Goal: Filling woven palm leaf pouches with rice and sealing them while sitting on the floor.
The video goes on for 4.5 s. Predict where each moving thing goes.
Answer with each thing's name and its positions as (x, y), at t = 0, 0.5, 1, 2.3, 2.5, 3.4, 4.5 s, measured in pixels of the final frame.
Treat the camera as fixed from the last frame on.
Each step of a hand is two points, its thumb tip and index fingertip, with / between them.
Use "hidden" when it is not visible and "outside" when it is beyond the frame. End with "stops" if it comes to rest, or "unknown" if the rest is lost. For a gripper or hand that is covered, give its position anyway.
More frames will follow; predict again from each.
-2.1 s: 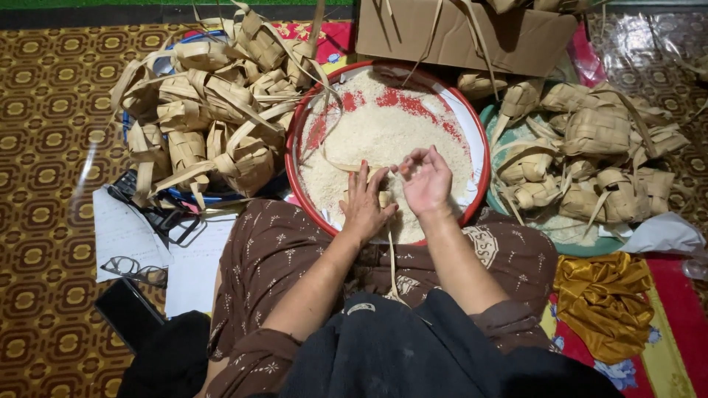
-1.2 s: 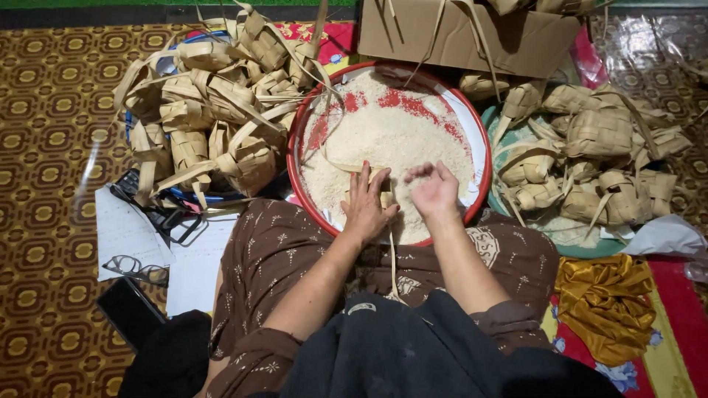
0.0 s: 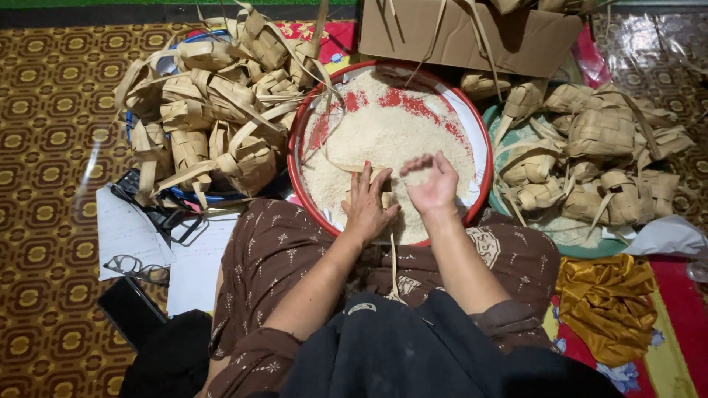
right hand: (441, 151)/(427, 160) (405, 151)/(393, 167) (442, 170)/(438, 172) (438, 153)/(428, 160) (385, 178)/(388, 171) (321, 308)/(303, 286) (443, 130)/(432, 141)

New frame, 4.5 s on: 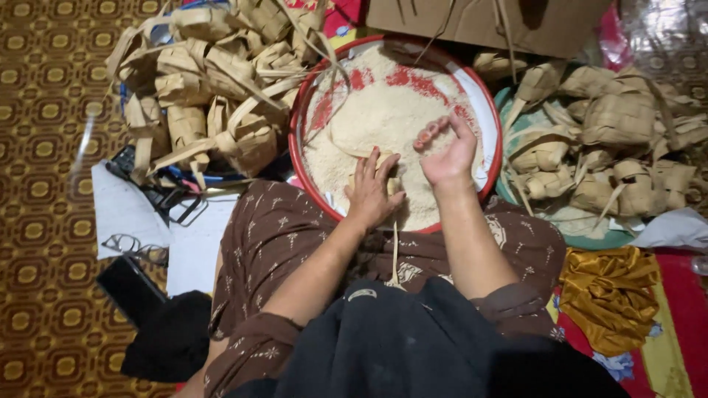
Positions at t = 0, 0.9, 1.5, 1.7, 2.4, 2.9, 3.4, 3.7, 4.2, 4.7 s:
right hand: (456, 112)/(444, 124) (416, 162)/(431, 156) (446, 112)/(433, 121) (442, 111)/(431, 121) (424, 157)/(421, 155) (445, 113)/(432, 123) (425, 126)/(419, 129) (413, 222)/(403, 223) (437, 170)/(432, 166) (449, 137)/(437, 141)

